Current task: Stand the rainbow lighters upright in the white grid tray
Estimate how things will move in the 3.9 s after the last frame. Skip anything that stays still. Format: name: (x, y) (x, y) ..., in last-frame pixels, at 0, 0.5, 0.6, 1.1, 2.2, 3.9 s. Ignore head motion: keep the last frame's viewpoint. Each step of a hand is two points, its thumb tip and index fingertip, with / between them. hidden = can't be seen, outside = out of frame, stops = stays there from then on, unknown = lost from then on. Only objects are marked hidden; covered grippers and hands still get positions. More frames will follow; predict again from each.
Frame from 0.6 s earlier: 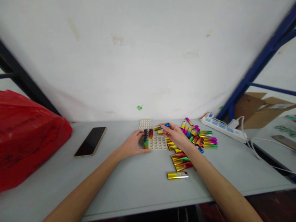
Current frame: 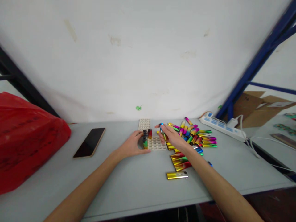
blue-gold lighter: (163, 132) (163, 132) (163, 133) (159, 131) (150, 135) (150, 135)
right hand: (160, 125)/(156, 128) (156, 130)/(164, 138) (156, 132)/(163, 139) (155, 131)/(157, 137) (168, 128)/(167, 128) (160, 125)/(164, 133)

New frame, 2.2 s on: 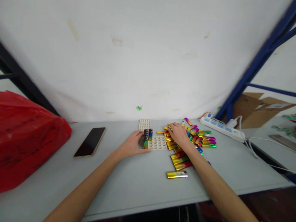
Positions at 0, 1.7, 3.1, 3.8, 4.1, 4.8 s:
green-gold lighter: (169, 128) (166, 128) (153, 137) (150, 137) stops
right hand: (168, 128)/(167, 128) (160, 125)/(164, 133) (151, 136)/(155, 140) (153, 133)/(156, 140) (173, 126)/(173, 124) (174, 132)/(172, 128)

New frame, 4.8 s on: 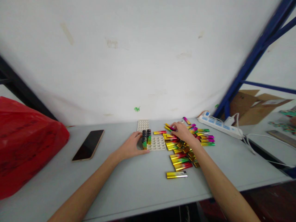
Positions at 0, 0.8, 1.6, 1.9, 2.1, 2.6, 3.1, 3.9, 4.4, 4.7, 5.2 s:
magenta-gold lighter: (170, 128) (166, 129) (163, 132) (162, 132) (161, 133) (157, 139) (152, 140) (149, 141) stops
green-gold lighter: hidden hidden hidden hidden hidden (168, 130) (168, 130) (168, 130) (169, 130) (168, 124) (166, 127)
right hand: (173, 132)/(171, 128) (167, 122)/(166, 121) (160, 124)/(164, 135) (159, 126)/(163, 136) (158, 124)/(159, 137) (150, 138)/(157, 141) (148, 139)/(154, 140) (171, 129)/(170, 129) (172, 132)/(172, 131) (169, 126)/(168, 123) (166, 119)/(164, 123)

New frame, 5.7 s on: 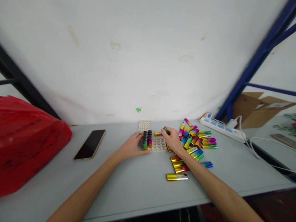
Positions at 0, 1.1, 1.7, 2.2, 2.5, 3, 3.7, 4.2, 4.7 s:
green-gold lighter: (166, 131) (151, 144) stops
magenta-gold lighter: hidden (172, 137) (172, 137) (172, 137) (171, 136) (174, 127) (168, 130) (163, 130) (157, 136)
right hand: (161, 129)/(167, 136) (146, 144)/(154, 146) (167, 131)/(168, 132) (169, 135)/(171, 136) (172, 137)/(173, 138) (168, 126)/(171, 127) (161, 127)/(167, 136) (159, 129)/(161, 134) (156, 133)/(158, 138)

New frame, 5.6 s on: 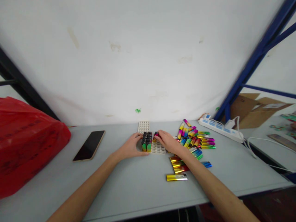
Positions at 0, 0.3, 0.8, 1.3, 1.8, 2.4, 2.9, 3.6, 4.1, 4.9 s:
red-gold lighter: hidden hidden (161, 135) (165, 128) (165, 130) (164, 132) (159, 139) (156, 138) stops
right hand: (154, 137)/(156, 139) (159, 132)/(155, 132) (160, 136)/(160, 134) (161, 127)/(163, 130) unknown

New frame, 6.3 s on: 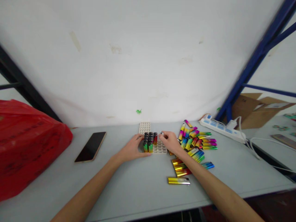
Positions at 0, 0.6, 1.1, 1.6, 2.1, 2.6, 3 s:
silver-gold lighter: (162, 135) (159, 141) (156, 142) stops
silver-gold lighter: hidden hidden hidden hidden (172, 141) (170, 130) (163, 131)
right hand: (158, 134)/(164, 140) (156, 137)/(161, 141) (154, 141)/(159, 143) (158, 140)/(163, 143) (172, 141)/(170, 140) (168, 131)/(168, 128) (163, 129)/(161, 127)

